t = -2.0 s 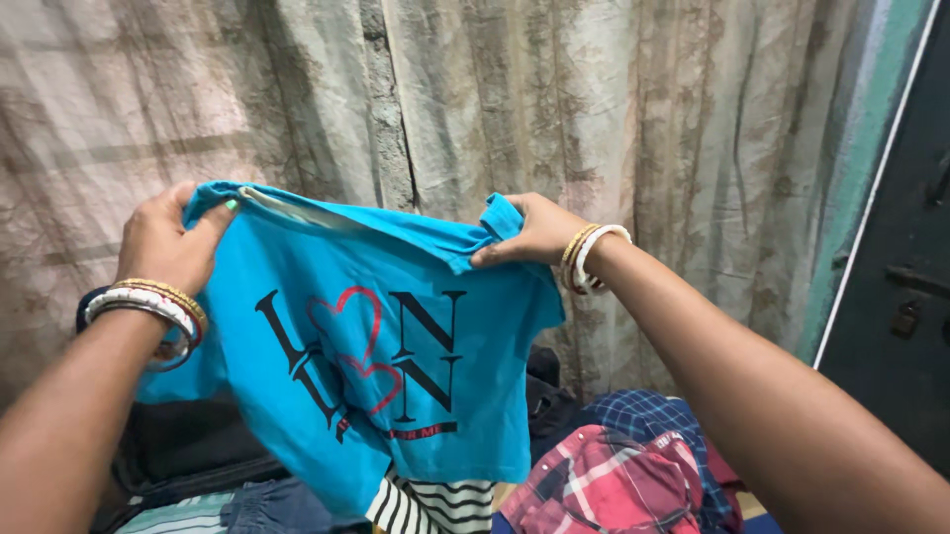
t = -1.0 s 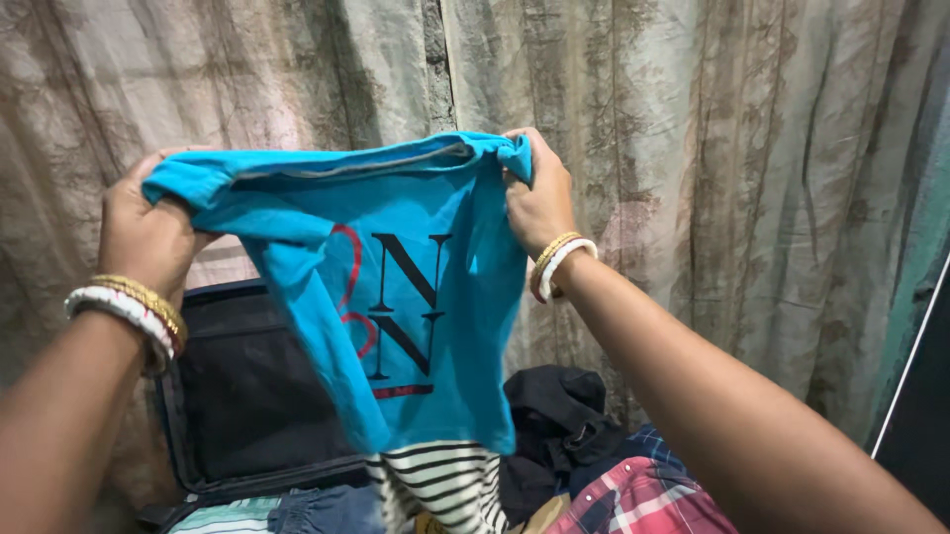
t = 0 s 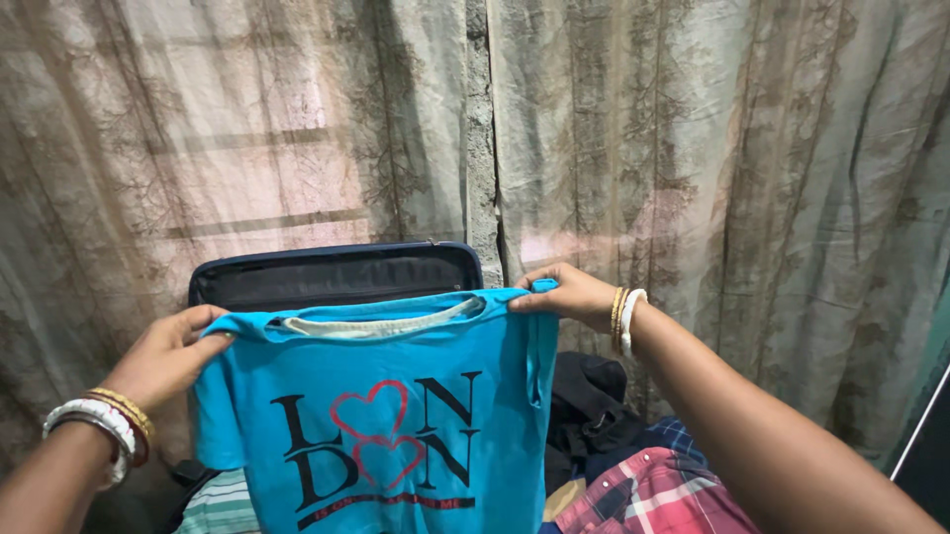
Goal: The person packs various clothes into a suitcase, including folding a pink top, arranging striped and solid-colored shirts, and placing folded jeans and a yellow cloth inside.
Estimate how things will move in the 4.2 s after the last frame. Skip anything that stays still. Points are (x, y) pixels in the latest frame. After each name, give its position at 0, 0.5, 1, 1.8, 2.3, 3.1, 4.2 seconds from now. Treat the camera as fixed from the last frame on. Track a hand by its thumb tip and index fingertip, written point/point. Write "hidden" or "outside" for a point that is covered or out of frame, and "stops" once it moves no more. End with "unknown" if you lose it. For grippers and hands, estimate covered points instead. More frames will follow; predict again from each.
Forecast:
turquoise London T-shirt with striped hem: (378, 430) (390, 455) (421, 431) (445, 394) (394, 406) (415, 397) (424, 394)
left hand: (229, 339)/(237, 333) (273, 383)/(286, 373) (423, 359)/(418, 359) (405, 393)/(420, 403) (286, 314)/(376, 330) (309, 353)/(319, 349) (346, 376)/(346, 375)
right hand: (514, 306)/(511, 307) (504, 339)/(501, 339) (429, 301)/(419, 294) (470, 255)/(449, 293) (436, 331)/(422, 342) (485, 313)/(484, 319) (456, 311)/(474, 291)

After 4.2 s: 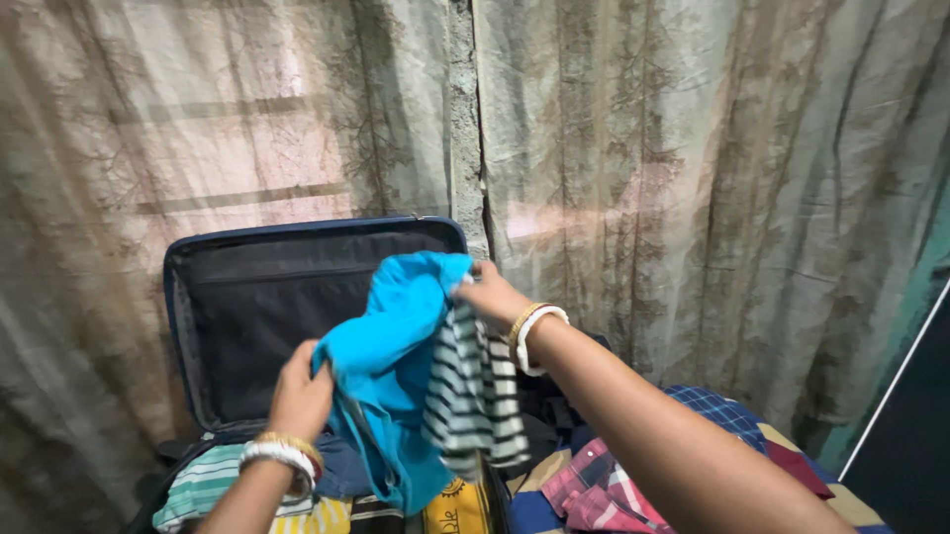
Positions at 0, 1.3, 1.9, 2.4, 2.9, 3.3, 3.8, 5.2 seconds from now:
turquoise London T-shirt with striped hem: (416, 371) (469, 448) (438, 424) (444, 429) (374, 216) (371, 356) (391, 436) (395, 411)
left hand: (336, 353)/(337, 353) (398, 394)/(407, 382) (351, 375)/(348, 366) (322, 402)/(324, 372) (276, 205)/(246, 118) (244, 237)/(211, 186) (243, 370)/(256, 357) (370, 279)/(381, 291)
right hand: (447, 288)/(465, 267) (425, 337)/(419, 346) (477, 308)/(474, 298) (546, 308)/(556, 307) (480, 220)/(445, 127) (480, 222)/(467, 182) (513, 295)/(505, 289) (393, 294)/(387, 299)

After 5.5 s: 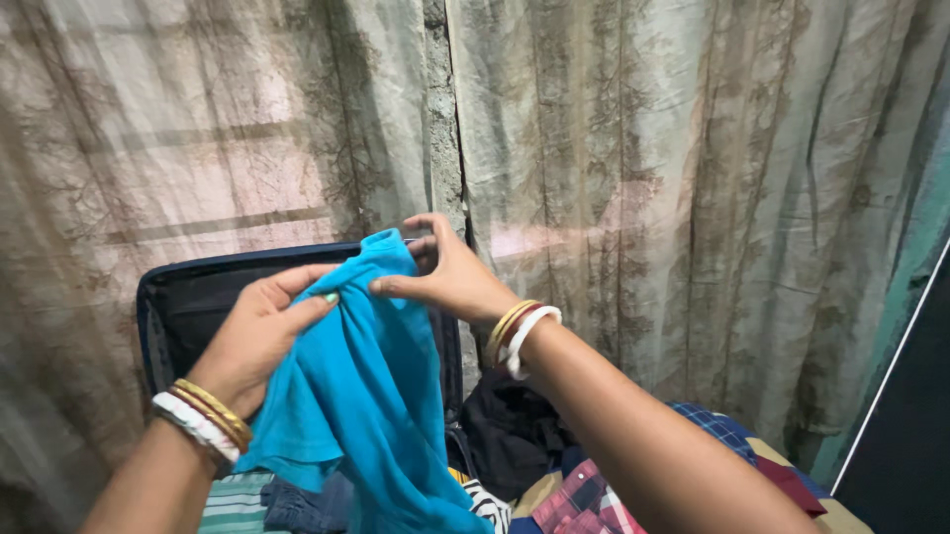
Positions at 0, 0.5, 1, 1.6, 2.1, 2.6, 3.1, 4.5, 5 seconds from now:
turquoise London T-shirt with striped hem: (371, 400) (414, 332) (328, 279) (384, 386) (383, 411) (372, 459) (401, 485) (368, 390) (374, 389)
left hand: (335, 298)/(358, 275) (313, 335)/(319, 318) (162, 155)/(168, 144) (294, 333)/(285, 323) (320, 367)/(361, 372) (288, 350)/(342, 361) (367, 459)/(378, 437) (309, 329)/(311, 305) (325, 347)/(319, 314)
right hand: (384, 293)/(400, 243) (402, 212)/(392, 197) (399, 130)/(393, 121) (383, 249)/(352, 261) (420, 239)/(379, 280) (398, 396)/(381, 385) (440, 397)/(424, 397) (407, 293)/(391, 291) (443, 284)/(432, 276)

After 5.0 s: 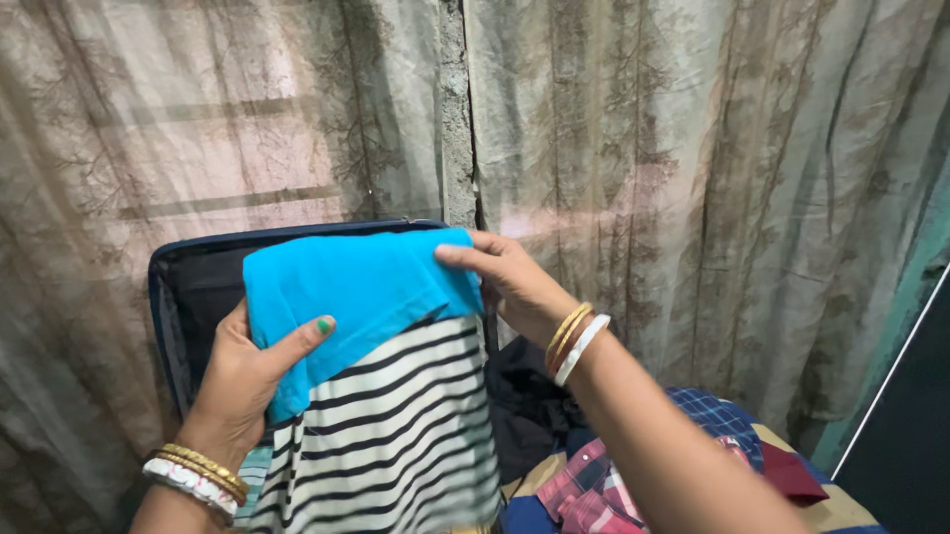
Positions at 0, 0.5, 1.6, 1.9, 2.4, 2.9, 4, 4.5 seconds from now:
turquoise London T-shirt with striped hem: (374, 363) (372, 420) (403, 455) (384, 408) (353, 386) (410, 386) (353, 427) (371, 428)
left hand: (325, 321)/(318, 288) (281, 339)/(311, 336) (323, 412)/(355, 397) (294, 384)/(315, 371) (323, 351)/(336, 314) (358, 453)/(362, 385) (294, 420)/(326, 390) (342, 379)/(347, 349)
right hand: (444, 259)/(432, 251) (410, 347)/(393, 360) (495, 363)/(445, 374) (429, 361)/(426, 327) (406, 342)/(406, 369) (413, 307)/(436, 252) (362, 387)/(381, 349) (372, 380)/(376, 364)

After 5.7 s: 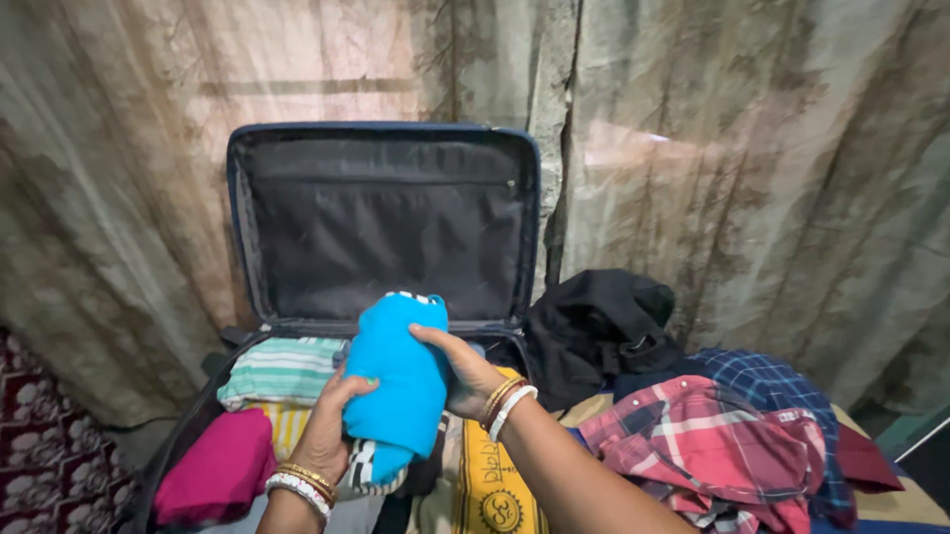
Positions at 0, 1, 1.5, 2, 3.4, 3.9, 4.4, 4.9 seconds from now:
turquoise London T-shirt with striped hem: (395, 386) (407, 482) (404, 481) (403, 478) hidden (426, 420) stops
pink plaid shirt: (710, 452) (710, 452) (710, 452) (710, 452) (716, 468) (700, 407) (566, 306) (629, 336)
left hand: (368, 378)/(380, 348) (458, 525)/(402, 442) (456, 527)/(403, 443) (449, 525)/(397, 441) (688, 494)/(680, 486) (646, 366)/(644, 333) (501, 234)/(508, 223) (543, 255)/(511, 253)
right hand: (413, 326)/(390, 335) (403, 459)/(408, 411) (402, 471)/(408, 415) (394, 471)/(403, 412) (772, 496)/(768, 486) (686, 328)/(682, 320) (619, 302)/(639, 277) (672, 204)/(655, 220)

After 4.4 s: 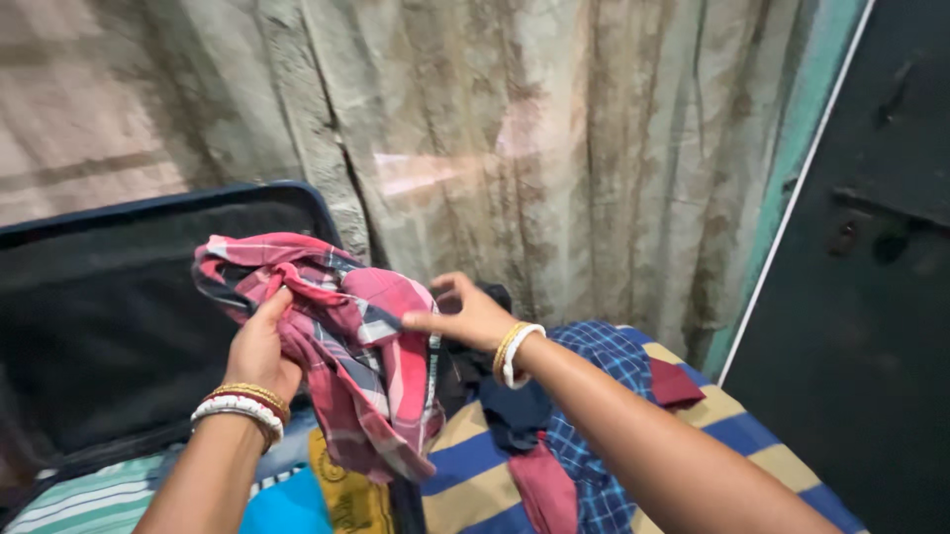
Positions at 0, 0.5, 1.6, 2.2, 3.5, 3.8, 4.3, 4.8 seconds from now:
pink plaid shirt: (344, 341) (415, 347) (450, 345) (482, 265) (474, 266) (464, 270) (448, 259) (452, 263)
left hand: (283, 288)/(292, 275) (332, 296)/(315, 300) (432, 259)/(401, 221) (433, 159)/(438, 128) (407, 160)/(434, 149) (352, 151)/(387, 154) (428, 107)/(435, 97) (430, 169)/(434, 145)
right hand: (416, 318)/(436, 289) (430, 221)/(425, 238) (492, 257)/(504, 219) (537, 152)/(518, 125) (506, 76)/(495, 74) (518, 85)/(507, 108) (459, 86)/(448, 70) (445, 110)/(443, 120)

